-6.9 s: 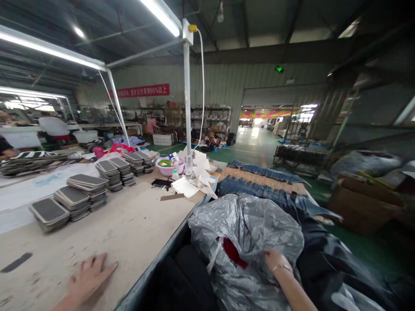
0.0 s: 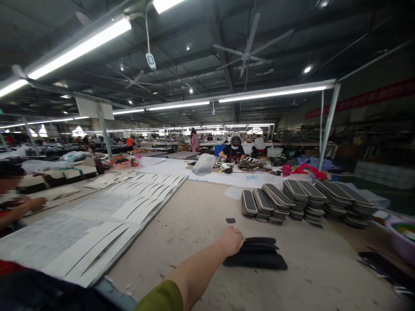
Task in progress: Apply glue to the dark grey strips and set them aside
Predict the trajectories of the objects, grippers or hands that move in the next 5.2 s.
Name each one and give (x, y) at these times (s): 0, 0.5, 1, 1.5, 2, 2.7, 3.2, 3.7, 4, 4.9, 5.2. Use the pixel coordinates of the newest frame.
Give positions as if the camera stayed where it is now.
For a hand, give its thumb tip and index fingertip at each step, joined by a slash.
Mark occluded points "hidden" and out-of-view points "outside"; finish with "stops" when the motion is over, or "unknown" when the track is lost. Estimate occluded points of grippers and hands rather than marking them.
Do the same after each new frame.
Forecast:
dark grey strip: (255, 242) outside outside outside stops
left hand: (245, 240)/(241, 242) outside outside outside outside outside outside outside outside outside outside

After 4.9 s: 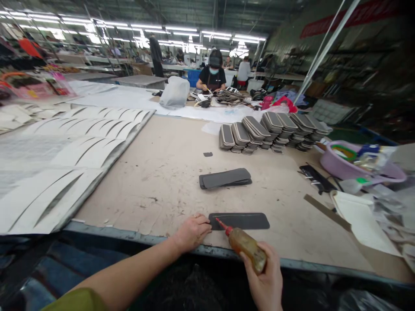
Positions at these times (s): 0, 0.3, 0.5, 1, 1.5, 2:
glue bottle with red nozzle: (245, 247) (242, 246) (244, 254) (276, 260) (280, 255) (286, 251)
right hand: (247, 255)/(258, 246) (243, 253)/(252, 243) (245, 260)/(255, 251) (277, 265)/(291, 261) (278, 261)/(295, 258) (285, 256)/(300, 254)

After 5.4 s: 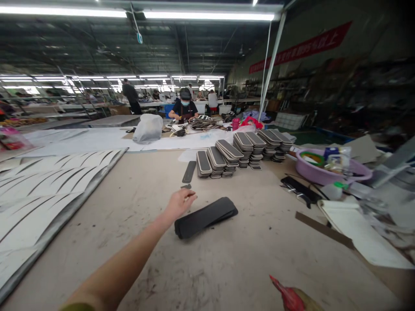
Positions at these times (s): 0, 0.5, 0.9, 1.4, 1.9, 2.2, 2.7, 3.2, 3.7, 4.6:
dark grey strip: (206, 216) (209, 215) (210, 216) (241, 292) (245, 299) stops
left hand: (194, 198)/(194, 196) (194, 233)/(196, 229) (188, 221)/(190, 224) outside outside outside outside outside outside outside

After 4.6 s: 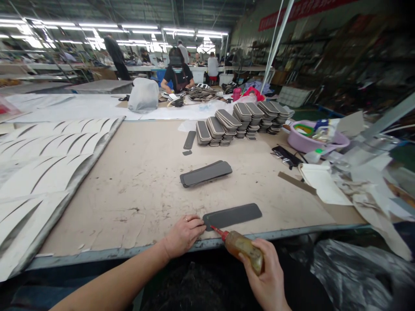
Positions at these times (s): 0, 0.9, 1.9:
glue bottle with red nozzle: (243, 250) (261, 243) (286, 235)
right hand: (246, 255)/(252, 245) (265, 248)/(274, 242) (289, 237)/(301, 236)

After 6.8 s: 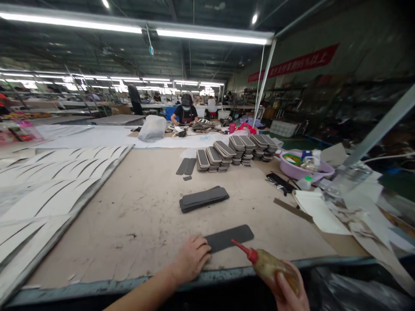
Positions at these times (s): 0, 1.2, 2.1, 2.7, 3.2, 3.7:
glue bottle with red nozzle: (274, 270) (244, 257) (268, 259) (230, 271) (260, 270) (259, 261)
left hand: (209, 257)/(211, 253) (197, 256)/(203, 256) stops
right hand: (277, 276)/(281, 265) (247, 261)/(254, 256) (268, 262)/(281, 259) (233, 275)/(239, 266) (263, 274)/(271, 268) (260, 267)/(269, 262)

